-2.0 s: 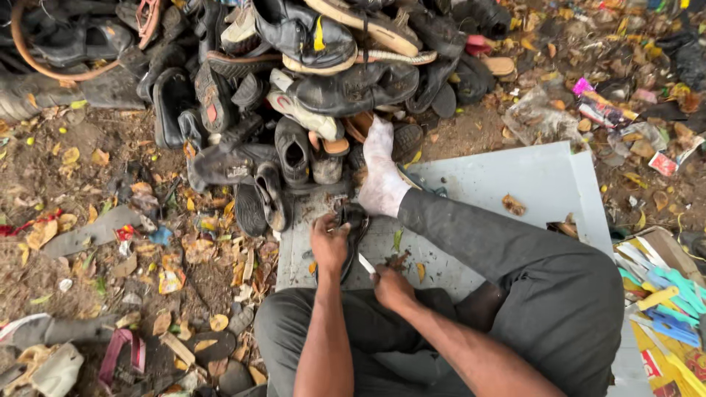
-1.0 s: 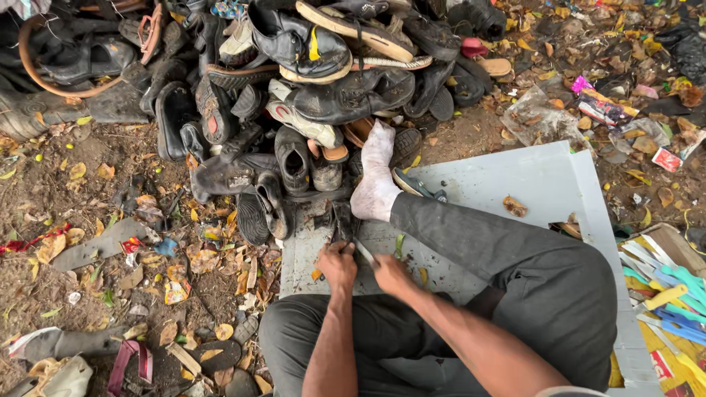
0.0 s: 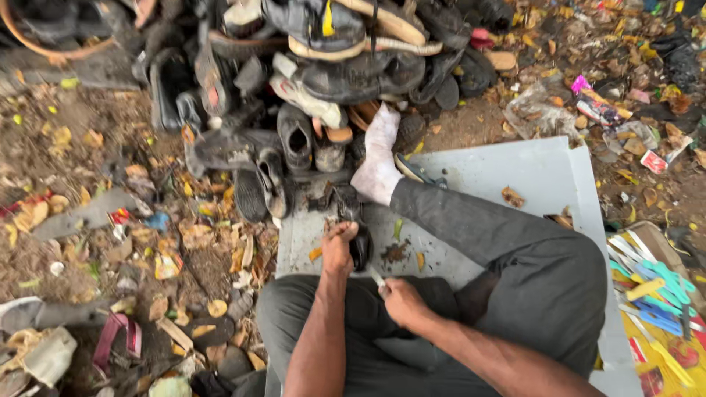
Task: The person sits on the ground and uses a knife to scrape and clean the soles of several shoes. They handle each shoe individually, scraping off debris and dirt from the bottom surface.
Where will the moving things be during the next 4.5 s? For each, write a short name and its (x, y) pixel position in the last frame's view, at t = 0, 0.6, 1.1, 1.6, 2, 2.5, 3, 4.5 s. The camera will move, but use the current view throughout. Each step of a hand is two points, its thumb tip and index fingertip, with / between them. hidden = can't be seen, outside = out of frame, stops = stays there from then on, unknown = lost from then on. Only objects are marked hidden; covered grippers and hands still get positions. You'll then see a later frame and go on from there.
small knife: (378, 279) (384, 270) (382, 276) (381, 238) (350, 233) hidden hidden (378, 243)
left hand: (355, 227)/(353, 228) (353, 229)/(356, 230) (353, 232)/(343, 236) (345, 242)/(337, 239) (343, 249)/(330, 247) (343, 251)/(333, 251) (345, 251)/(334, 250) (356, 232)/(338, 227)
right hand: (380, 284)/(384, 287) (381, 280)/(383, 286) (381, 283)/(380, 286) (392, 255)/(388, 242) (366, 238)/(360, 237) (369, 252)/(370, 250) (377, 258)/(371, 255) (385, 252)/(380, 242)

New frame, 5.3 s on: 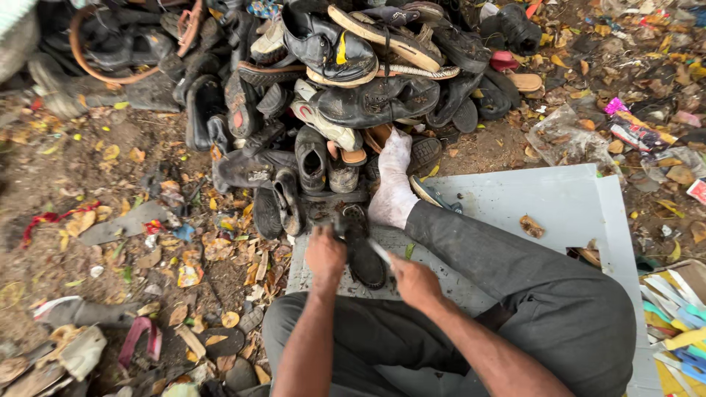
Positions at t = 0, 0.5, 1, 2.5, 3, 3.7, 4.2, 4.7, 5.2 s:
small knife: (382, 253) (381, 254) (381, 259) (397, 244) (385, 245) (368, 230) (382, 238) (370, 233) (372, 237)
small dusty black shoe: (289, 202) (289, 202) (289, 202) (335, 248) (355, 243) (348, 237) (356, 233) stops
left hand: (332, 243)/(328, 228) (184, 321)/(172, 315) (340, 275)/(333, 270) (326, 254)/(312, 249) (352, 249)/(349, 246) (361, 251)/(362, 242) (366, 249)/(365, 245) stops
right hand: (397, 270)/(388, 253) (384, 268)/(387, 260) (376, 281)/(386, 274) (402, 262)/(402, 256) (397, 262)/(396, 252) (387, 258)/(379, 235) (399, 261)/(392, 241) (391, 253)/(381, 233) (390, 258)/(382, 239)

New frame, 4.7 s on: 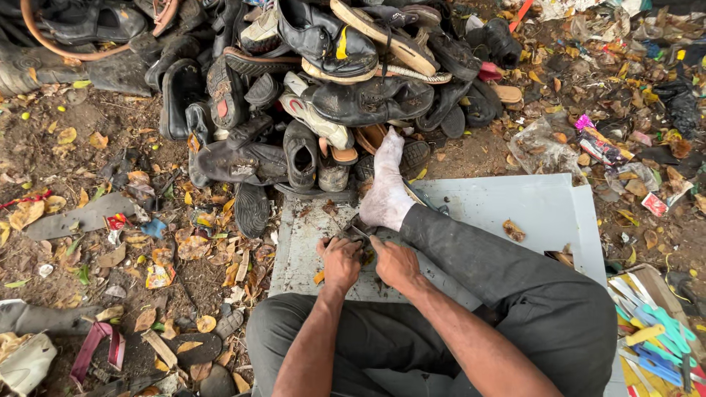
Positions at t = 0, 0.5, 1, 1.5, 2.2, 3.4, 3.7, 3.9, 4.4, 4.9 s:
small knife: (365, 235) (367, 240) (372, 255) (368, 272) (375, 286) hidden hidden hidden hidden hidden
small dusty black shoe: (354, 235) (356, 238) (360, 242) (357, 243) (366, 247) (399, 249) (402, 246) (404, 248) (405, 252) (386, 258)
left hand: (359, 251)/(361, 244) (361, 251)/(360, 246) (353, 244)/(351, 239) (354, 246)/(352, 241) (376, 263)/(371, 257) (397, 239)/(389, 249) (393, 234)/(390, 241) (396, 228)/(393, 234) (391, 260)/(397, 254) (382, 261)/(376, 255)
right hand: (386, 256)/(376, 236) (385, 261)/(376, 242) (377, 257)/(372, 248) (371, 270)/(368, 262) (376, 286)/(374, 289) (398, 286)/(396, 284) (393, 281)/(390, 289) (396, 279)/(386, 288) (393, 284)/(387, 290) (395, 271)/(395, 277)

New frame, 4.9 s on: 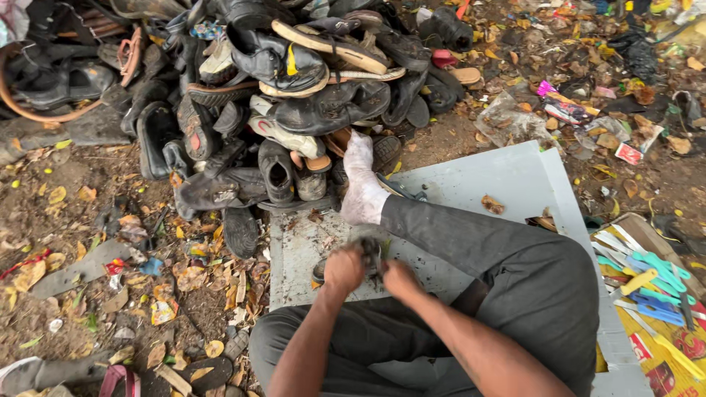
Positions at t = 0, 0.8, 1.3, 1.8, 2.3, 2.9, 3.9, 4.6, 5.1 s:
small knife: hidden hidden hidden hidden (367, 269) hidden (368, 284) (347, 248) (363, 269)
small dusty black shoe: (367, 255) (343, 246) (341, 240) (337, 233) (339, 241) (352, 245) (350, 247) (332, 257) (337, 262)
left hand: (364, 258)/(359, 254) (348, 240)/(347, 243) (338, 240)/(337, 240) (353, 249)/(345, 242) (359, 265)/(349, 257) (367, 257)/(363, 259) (351, 254)/(354, 246) (348, 270)/(338, 274) (346, 271)/(338, 276)
right hand: (380, 265)/(382, 271) (364, 267)/(367, 271) (365, 284)/(365, 285) (372, 272)/(370, 272) (368, 268)/(369, 270) (383, 295)/(384, 296) (368, 294)/(361, 295) (364, 260)/(355, 250) (383, 284)/(373, 278)

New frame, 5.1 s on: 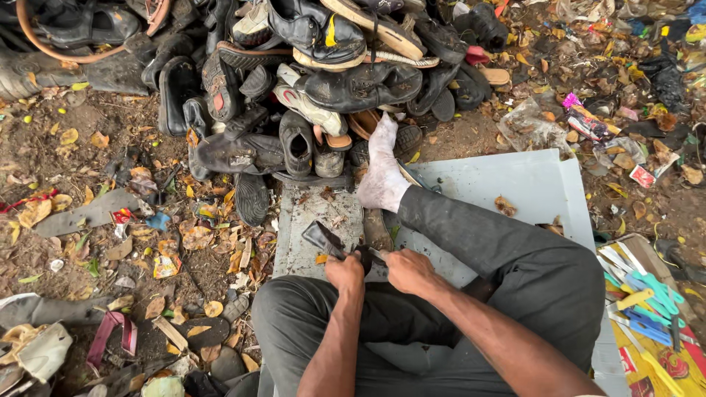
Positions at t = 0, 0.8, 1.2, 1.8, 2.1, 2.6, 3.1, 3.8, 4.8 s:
small knife: (377, 254) (410, 245) (395, 247) (403, 225) (382, 226) (397, 218) (383, 220) (392, 216) (348, 239)
small dusty black shoe: (353, 243) (359, 235) (369, 229) (375, 238) (375, 238) (360, 249) hidden hidden hidden
dusty black slip-on shoe: (296, 143) (296, 143) (296, 143) (296, 143) (296, 143) (296, 143) (296, 143) (339, 247) (345, 224)
left hand: (357, 253)/(348, 258) (351, 246)/(344, 249) (374, 242)/(360, 240) (283, 255)/(287, 257) (249, 275)/(253, 269) (346, 258)/(351, 256) (245, 172)/(230, 160) (334, 270)/(325, 269) (346, 250)/(346, 247)
right hand: (395, 271)/(386, 264) (427, 266)/(416, 253) (407, 256)/(400, 245) (413, 240)/(411, 228) (396, 241)/(394, 229) (408, 235)/(406, 221) (396, 237)/(394, 221) (403, 236)/(401, 221) (365, 252)/(363, 246)

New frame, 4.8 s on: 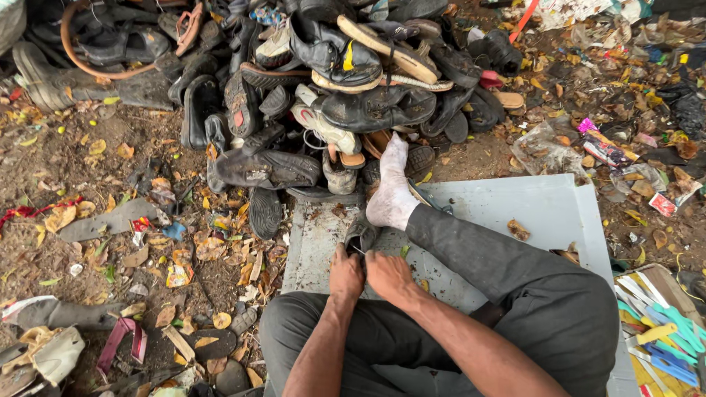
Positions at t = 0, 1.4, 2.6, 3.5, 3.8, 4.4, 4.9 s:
small knife: (361, 251) (372, 267) hidden hidden (417, 294) (395, 269) (388, 278)
dusty black slip-on shoe: (359, 237) (366, 241) (399, 248) (408, 253) (393, 248) (356, 258) (360, 258)
left hand: (358, 262)/(358, 259) (370, 263)/(363, 258) (402, 262)/(406, 265) (396, 275)/(403, 265) (403, 277)/(406, 274) (382, 238)/(376, 235) (371, 228)/(370, 231)
right hand: (377, 265)/(376, 260) (379, 271)/(379, 282) (406, 294)/(406, 292) (408, 295)/(403, 295) (415, 300)/(410, 295) (398, 273)/(399, 277) (389, 271)/(390, 276)

